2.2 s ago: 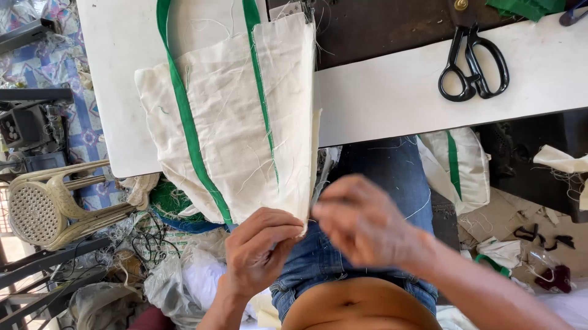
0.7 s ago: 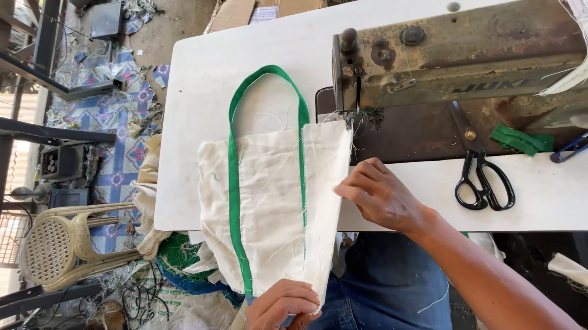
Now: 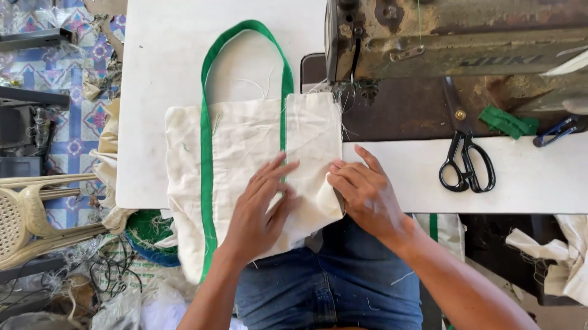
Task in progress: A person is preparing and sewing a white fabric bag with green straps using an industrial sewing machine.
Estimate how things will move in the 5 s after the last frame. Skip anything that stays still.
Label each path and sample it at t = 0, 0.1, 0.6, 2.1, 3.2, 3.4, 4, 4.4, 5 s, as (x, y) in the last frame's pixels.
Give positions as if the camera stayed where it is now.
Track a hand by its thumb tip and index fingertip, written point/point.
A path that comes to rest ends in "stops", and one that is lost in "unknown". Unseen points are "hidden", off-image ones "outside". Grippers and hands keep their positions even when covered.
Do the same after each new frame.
white fabric bag with green straps: (253, 170) (252, 167) (250, 153) (246, 134) (250, 129) (250, 128) (249, 117) (256, 116) (260, 114)
left hand: (296, 195)/(290, 198) (303, 168)/(292, 171) (307, 157)/(296, 157) (324, 211)/(324, 217) (332, 212)/(325, 217) (332, 210)/(323, 217) (339, 201)/(328, 197) (334, 197)/(330, 201) (337, 197)/(333, 202)
right hand: (333, 174)/(330, 180) (334, 174)/(330, 179) (335, 158)/(330, 161) (331, 124)/(332, 124) (352, 153)/(338, 130) (352, 154)/(337, 128) (354, 134)/(346, 119) (352, 136)/(344, 119) (351, 140)/(345, 113)

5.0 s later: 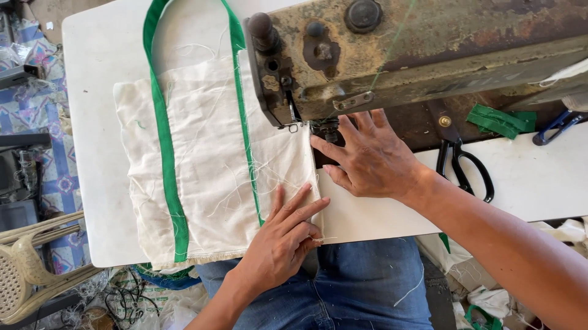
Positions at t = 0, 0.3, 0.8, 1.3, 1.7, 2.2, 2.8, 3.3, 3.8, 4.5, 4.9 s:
white fabric bag with green straps: (217, 158) (217, 157) (215, 147) (211, 147) (201, 154) (199, 157) (205, 164) (208, 156) (209, 161) (206, 162) (204, 163)
left hand: (318, 235)/(314, 243) (316, 232)/(312, 241) (316, 220)/(310, 228) (314, 222)/(311, 223) (309, 227)/(308, 227) (304, 228)/(305, 231) (305, 230)/(308, 232) (308, 227)/(310, 232) (294, 225)/(295, 210) (295, 227)/(292, 207) (294, 228)/(289, 211)
right hand: (326, 166)/(314, 137) (326, 164)/(313, 134) (327, 149)/(321, 130) unknown

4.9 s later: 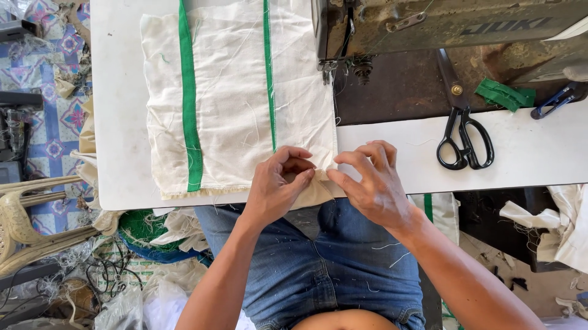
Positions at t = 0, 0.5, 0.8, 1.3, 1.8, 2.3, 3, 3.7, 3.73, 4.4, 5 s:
white fabric bag with green straps: (239, 99) (242, 98) (245, 97) (247, 95) (240, 93) (239, 77) (240, 59) (242, 54) (241, 53) (246, 46) (244, 25)
left hand: (316, 172)/(313, 156) (326, 180)/(326, 175) (324, 180)/(324, 179) (328, 174)/(330, 170) (322, 158)/(332, 139) (321, 133)/(330, 114) (328, 124)/(327, 114) (324, 126)/(323, 125) (324, 126)/(322, 125) (325, 134)/(327, 123) (306, 124)/(325, 98)
right hand: (333, 167)/(332, 171) (331, 175)/(331, 176) (331, 178)/(334, 182) (333, 178)/(331, 179) (329, 178)/(328, 177) (324, 145)/(326, 148) (327, 124)/(331, 125) (327, 174)/(338, 133) (327, 174)/(338, 133) (326, 169)/(341, 133) (327, 154)/(339, 109)

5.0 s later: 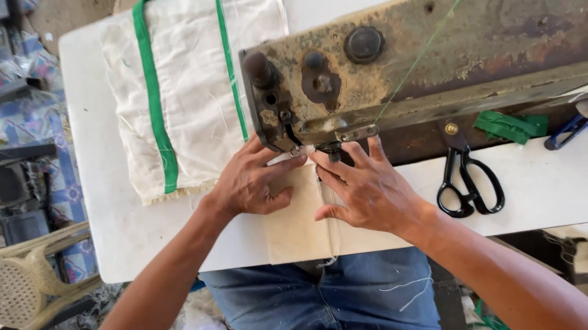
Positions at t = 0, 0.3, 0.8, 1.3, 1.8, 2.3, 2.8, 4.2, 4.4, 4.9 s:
white fabric bag with green straps: (208, 103) (206, 101) (196, 96) (191, 98) (174, 111) (186, 177) (176, 211) (168, 202) (171, 199) (176, 198)
black scissors: (459, 154) (459, 154) (459, 154) (459, 154) (459, 154) (459, 154) (459, 154) (373, 193) (374, 193) (405, 183)
left hand: (291, 188)/(305, 161) (285, 176)/(299, 155) (286, 166)/(298, 144) (288, 165)/(299, 144) (241, 119)/(237, 90) (230, 210)/(188, 179) (287, 230)/(268, 187) (291, 207)/(269, 165) (291, 205)/(270, 165) (290, 205)/(265, 160)
right hand: (315, 221)/(322, 169) (314, 205)/(317, 155) (330, 213)/(336, 168) (372, 245)/(378, 200) (453, 250)/(447, 240) (335, 295)/(347, 264) (393, 221)/(426, 162) (381, 248)/(385, 182) (378, 247)/(383, 182) (391, 229)/(409, 173)

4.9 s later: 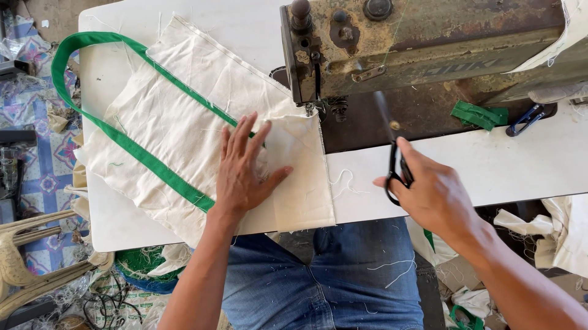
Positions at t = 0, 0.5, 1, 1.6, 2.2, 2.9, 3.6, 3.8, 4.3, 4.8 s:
white fabric bag with green straps: (202, 133) (241, 118) (257, 106) (270, 126) (261, 131) (193, 144) (247, 192) (242, 195) (251, 193) (257, 196)
black scissors: (395, 145) (408, 156) (405, 148) (395, 144) (412, 159) (453, 123) stops
left hand: (293, 166)/(274, 123) (268, 59)/(261, 63) (268, 27)/(262, 24) (278, 33)/(271, 22) (261, 5)/outside (209, 146)/(190, 109) (291, 142)/(274, 120) (263, 102)/(269, 102) (256, 103)/(277, 87) (274, 117)/(296, 117)
right hand: (381, 189)/(398, 143) (395, 211)/(405, 164) (402, 205)/(403, 162) (386, 195)/(381, 158) (402, 207)/(408, 168) (340, 263)/(351, 234) (426, 222)/(411, 207) (343, 274)/(339, 248) (301, 278)/(295, 261) (311, 263)/(319, 271)

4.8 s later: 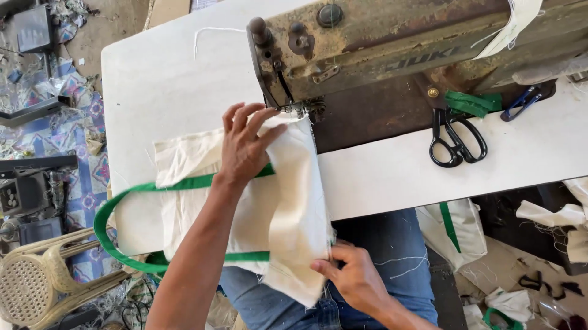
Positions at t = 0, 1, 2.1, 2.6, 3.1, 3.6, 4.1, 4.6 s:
white fabric bag with green straps: (248, 197) (250, 201) (243, 207) (245, 199) (239, 201) (237, 197) (232, 189) (240, 193)
left hand: (266, 124)/(284, 122) (256, 122)/(261, 130) (250, 141)/(260, 138) (253, 149)/(264, 136) (297, 159)/(296, 141) (297, 156)/(293, 134) (303, 164)/(297, 135) (318, 199)/(306, 151)
right hand: (311, 261)/(320, 269) (321, 255)/(344, 269) (327, 261)/(347, 273) (320, 244)/(340, 232) (323, 248)/(335, 231) (324, 249)/(335, 240) (320, 241)/(333, 223) (323, 272)/(328, 261)

